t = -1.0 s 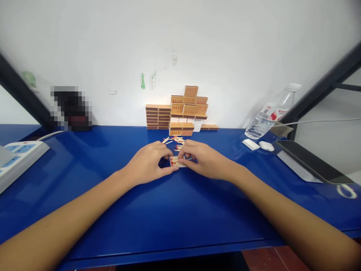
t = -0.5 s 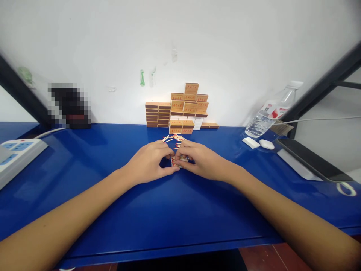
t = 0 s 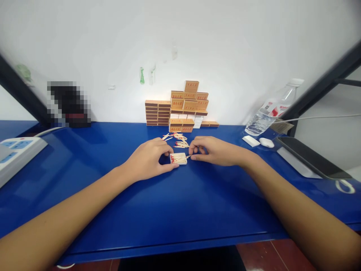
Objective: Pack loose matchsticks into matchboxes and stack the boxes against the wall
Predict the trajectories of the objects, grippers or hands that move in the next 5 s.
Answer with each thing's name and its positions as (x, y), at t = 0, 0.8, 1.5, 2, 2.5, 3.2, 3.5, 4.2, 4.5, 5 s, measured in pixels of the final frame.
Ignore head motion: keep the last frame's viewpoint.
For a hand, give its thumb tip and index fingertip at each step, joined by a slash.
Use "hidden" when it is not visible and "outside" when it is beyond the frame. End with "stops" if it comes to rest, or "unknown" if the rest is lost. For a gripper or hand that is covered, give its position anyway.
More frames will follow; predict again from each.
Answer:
small bunch of matchsticks: hidden hidden (182, 147) (189, 147) (183, 148) (185, 153) (181, 153) (182, 155) (181, 154) hidden
right hand: (192, 158)/(191, 157) (187, 158)/(188, 160) (186, 147)/(188, 147) (198, 145)/(199, 148) (189, 148)/(191, 149) (192, 150)/(196, 153) (186, 155)/(190, 159) (185, 150)/(190, 152) (179, 155)/(184, 156) (179, 156)/(182, 157)

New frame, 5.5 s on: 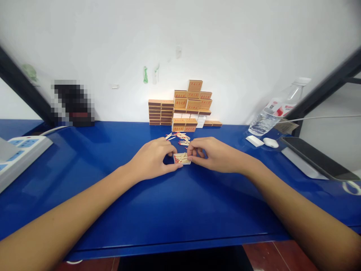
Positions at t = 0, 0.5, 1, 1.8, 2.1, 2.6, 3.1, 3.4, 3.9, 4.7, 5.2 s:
right hand: (190, 158)/(191, 159) (188, 155)/(190, 160) (186, 155)/(185, 157) (186, 158)/(188, 159) (187, 157)/(187, 160) (183, 159)/(185, 160) (193, 150)/(198, 150) (192, 148)/(195, 151) (186, 143)/(191, 141) (185, 146)/(190, 148) (186, 148)/(190, 152)

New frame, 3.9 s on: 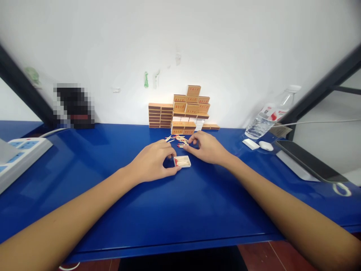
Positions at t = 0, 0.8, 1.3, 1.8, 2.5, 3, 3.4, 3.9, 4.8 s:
small bunch of matchsticks: (184, 146) (186, 150) (184, 152) (181, 158) hidden hidden hidden hidden hidden
red-tipped matchstick: hidden hidden hidden hidden hidden hidden (192, 150) (184, 153) hidden
right hand: (185, 146)/(190, 144) (184, 149)/(189, 151) (185, 151)/(189, 155) (185, 156)/(185, 159) (187, 150)/(188, 150) (185, 152)/(187, 155) (194, 143)/(198, 146) (189, 151)/(191, 155) (186, 143)/(190, 147)

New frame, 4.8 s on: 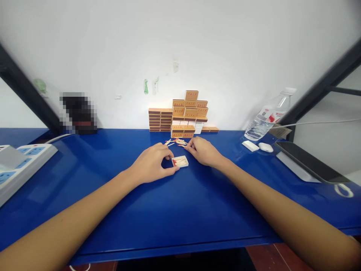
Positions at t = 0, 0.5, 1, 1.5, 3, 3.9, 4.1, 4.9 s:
right hand: (185, 147)/(189, 151) (184, 160)/(184, 163) (184, 159)/(185, 163) (183, 162)/(181, 165) (185, 167)/(178, 168) (184, 158)/(185, 161) (184, 154)/(185, 156) (209, 118)/(210, 121)

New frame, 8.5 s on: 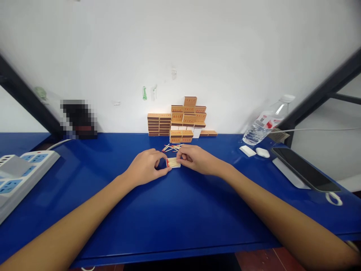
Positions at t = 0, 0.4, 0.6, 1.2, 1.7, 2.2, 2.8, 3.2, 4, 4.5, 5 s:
left hand: (169, 168)/(166, 162) (170, 169)/(167, 162) (171, 169)/(169, 161) (171, 162)/(171, 163) (168, 156)/(168, 160) (170, 160)/(171, 163) (164, 150)/(164, 155) (143, 136)/(142, 140) (174, 166)/(165, 157) (172, 169)/(169, 163) (173, 166)/(170, 160)
right hand: (179, 161)/(180, 163) (179, 162)/(180, 164) (180, 161)/(181, 163) (177, 161)/(179, 163) (178, 160)/(180, 162) (176, 160)/(178, 162) (177, 160)/(179, 163) (179, 159)/(180, 162) (207, 133)/(207, 135) (209, 138)/(212, 134) (209, 138)/(211, 133)

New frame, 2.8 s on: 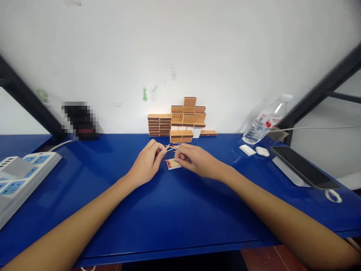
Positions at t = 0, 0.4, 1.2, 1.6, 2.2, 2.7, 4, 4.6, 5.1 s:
matchbox inner tray: (174, 164) (174, 164) (175, 163) (175, 163) (177, 160) (175, 158) (172, 153) (169, 158) hidden
orange matchbox sleeve: (212, 133) (212, 133) (212, 132) (212, 132) (212, 133) (210, 133) (187, 152) (177, 160) (175, 158)
left hand: (165, 149)/(165, 155) (143, 136)/(143, 140) (175, 165)/(166, 156) (173, 168)/(170, 162) (174, 165)/(171, 160) (172, 163)/(170, 156) (170, 160)/(168, 150) (176, 166)/(172, 152) (176, 165)/(173, 153)
right hand: (178, 159)/(179, 162) (180, 158)/(181, 161) (207, 133)/(207, 135) (209, 137)/(212, 133) (209, 137)/(211, 132) (208, 137)/(212, 132) (185, 160)/(184, 147) (176, 167)/(170, 147) (180, 166)/(175, 142)

